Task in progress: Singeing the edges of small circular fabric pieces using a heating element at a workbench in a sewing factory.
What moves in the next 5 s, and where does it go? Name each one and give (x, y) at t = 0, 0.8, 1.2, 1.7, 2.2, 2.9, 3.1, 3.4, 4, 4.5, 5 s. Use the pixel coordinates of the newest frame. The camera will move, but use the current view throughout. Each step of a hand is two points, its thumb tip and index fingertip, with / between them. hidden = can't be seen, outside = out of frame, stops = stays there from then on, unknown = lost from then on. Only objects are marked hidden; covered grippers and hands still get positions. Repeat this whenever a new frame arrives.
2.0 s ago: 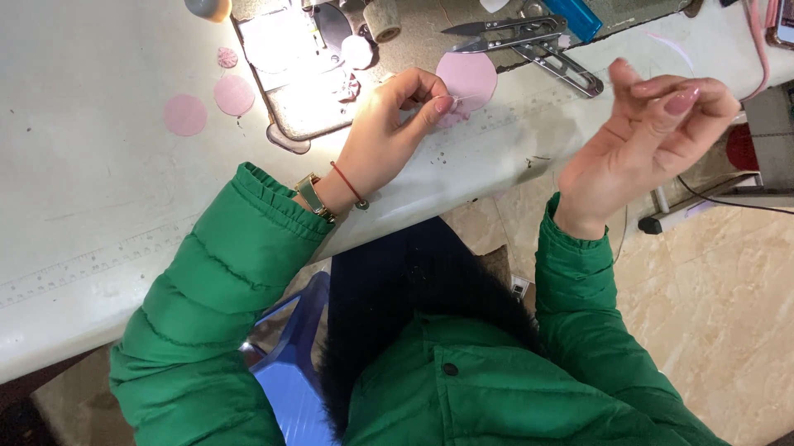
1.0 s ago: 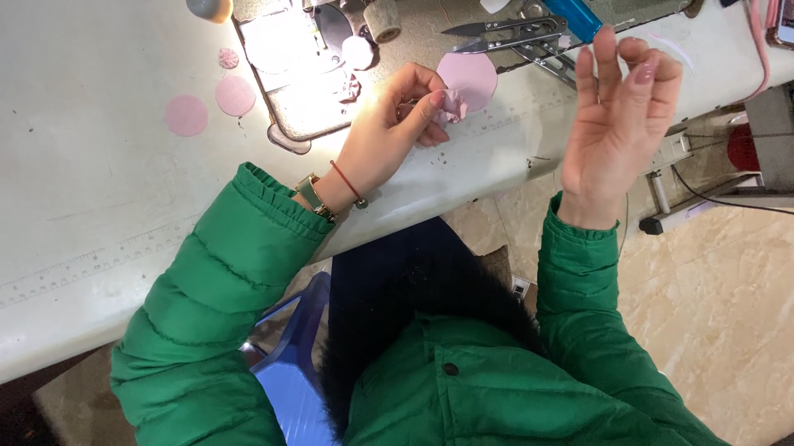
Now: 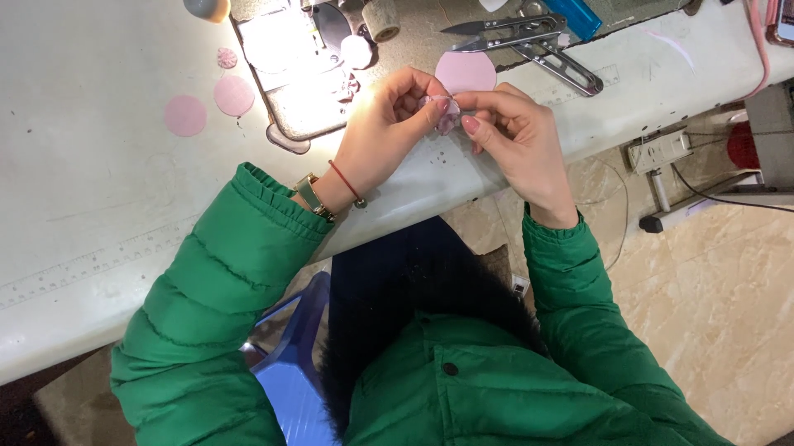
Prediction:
left hand: (445, 100)/(443, 107) (448, 101)/(444, 108) (448, 99)/(446, 101) (446, 99)/(448, 102) (463, 123)/(450, 84) (452, 102)/(449, 103) (453, 105)/(450, 108) (456, 110)/(451, 111) (453, 104)/(455, 107) (458, 112)/(453, 102) (455, 104)/(454, 101)
right hand: (463, 119)/(454, 101) (463, 118)/(455, 100) (467, 121)/(459, 111) (469, 124)/(460, 112) (475, 118)/(469, 108) (473, 117)/(467, 105) (472, 116)/(466, 105) (471, 118)/(464, 105) (474, 125)/(466, 113) (480, 115)/(473, 108) (481, 112)/(474, 103)

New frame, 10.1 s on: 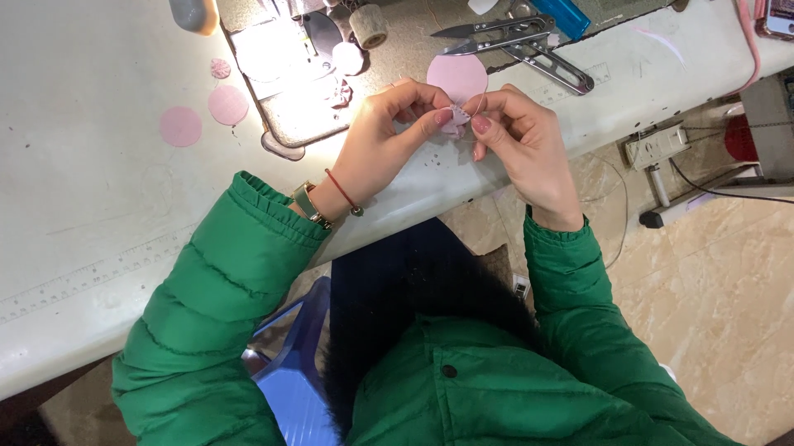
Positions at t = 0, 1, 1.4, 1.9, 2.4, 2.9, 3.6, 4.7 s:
gathered pink fabric flower: (455, 120) (455, 120) (454, 122) (454, 127) (453, 129) (449, 131) (440, 141) (439, 124)
sewing needle with thread: (466, 114) (463, 113) (464, 114) (465, 118) (465, 116) (457, 117) hidden (498, 111)
right hand: (473, 116)/(464, 113) (474, 116)/(465, 111) (476, 118)/(462, 111) (474, 121)/(464, 119) (471, 110)/(485, 98) (468, 108)/(477, 104) (454, 107)/(439, 106) (613, 77)/(595, 70)

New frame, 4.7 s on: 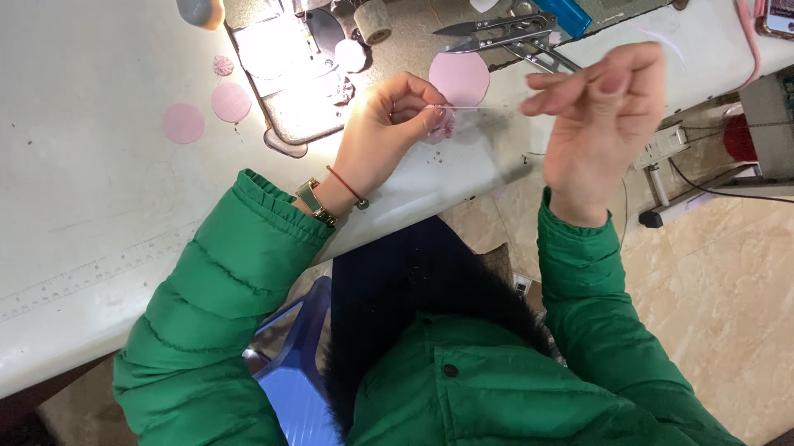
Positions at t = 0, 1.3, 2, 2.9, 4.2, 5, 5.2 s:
gathered pink fabric flower: (443, 121) (443, 124) (452, 121) (435, 113) (456, 99) (450, 105) (446, 101)
sewing needle with thread: (502, 108) (464, 112) (506, 94) hidden hidden hidden hidden
left hand: (441, 110)/(440, 111) (449, 116)/(453, 117) (450, 118)/(456, 96) (458, 123)/(458, 109) (448, 116)/(447, 82) (454, 126)/(451, 112) (450, 115)/(441, 116)
right hand: (618, 73)/(599, 67) (479, 107)/(462, 116) (554, 83)/(542, 97) (465, 103)/(456, 128) (467, 106)/(464, 133) (461, 115)/(467, 105) (468, 118)/(483, 92)

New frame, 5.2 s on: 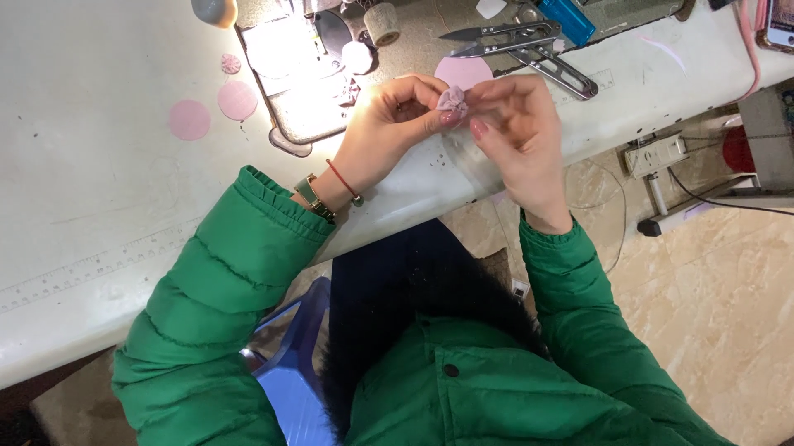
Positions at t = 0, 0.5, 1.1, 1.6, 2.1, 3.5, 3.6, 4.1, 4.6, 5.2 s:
gathered pink fabric flower: (452, 102) (438, 88) (432, 95) (429, 89) (427, 96) (443, 99) (440, 99) (446, 97) (442, 109) (441, 105)
sewing needle with thread: hidden (456, 106) (472, 116) (445, 105) hidden hidden hidden hidden hidden hidden
left hand: (455, 116)/(446, 117) (438, 98)/(417, 102) (443, 104)/(440, 104) (428, 101)/(439, 75) (428, 101)/(438, 89) (442, 110)/(424, 114) (441, 108)/(423, 112) (437, 99)/(420, 109) (450, 120)/(446, 98) (442, 104)/(454, 87)
right hand: (473, 119)/(489, 94) (468, 110)/(467, 106) (498, 119)/(498, 132) (453, 101)/(454, 93) (451, 119)/(437, 112) (457, 108)/(466, 84) (454, 109)/(457, 97) (458, 109)/(467, 103) (461, 106)/(457, 102) (461, 113)/(459, 108)

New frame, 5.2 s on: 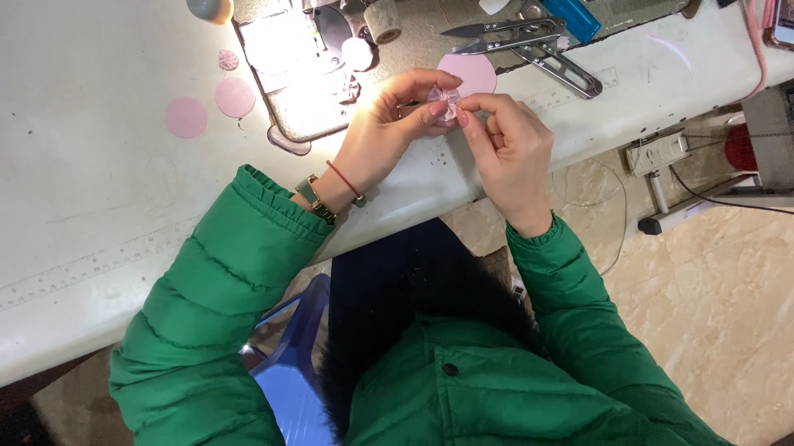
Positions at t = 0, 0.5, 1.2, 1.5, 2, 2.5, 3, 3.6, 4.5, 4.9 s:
gathered pink fabric flower: (444, 104) (441, 108) (433, 110) (445, 108) (431, 113) (424, 112) (446, 107) (444, 113) (434, 120) (424, 115)
sewing needle with thread: hidden hidden (448, 117) (462, 106) (451, 118) (446, 120) hidden hidden hidden (448, 123)
left hand: (445, 103)/(457, 86) (447, 106)/(455, 99) (431, 108)/(438, 102) (447, 113)/(449, 100) (436, 124)/(443, 116) (435, 122)/(436, 117) (449, 115)/(437, 85) (439, 103)/(453, 97) (458, 125)/(456, 125) (438, 125)/(442, 123)
right hand: (464, 112)/(462, 107) (460, 110)/(455, 107) (462, 122)/(459, 122) (477, 110)/(469, 105) (465, 127)/(454, 126) (463, 126)/(453, 133) (461, 114)/(464, 107) (464, 117)/(459, 111) (458, 108)/(461, 109) (462, 127)/(461, 132)

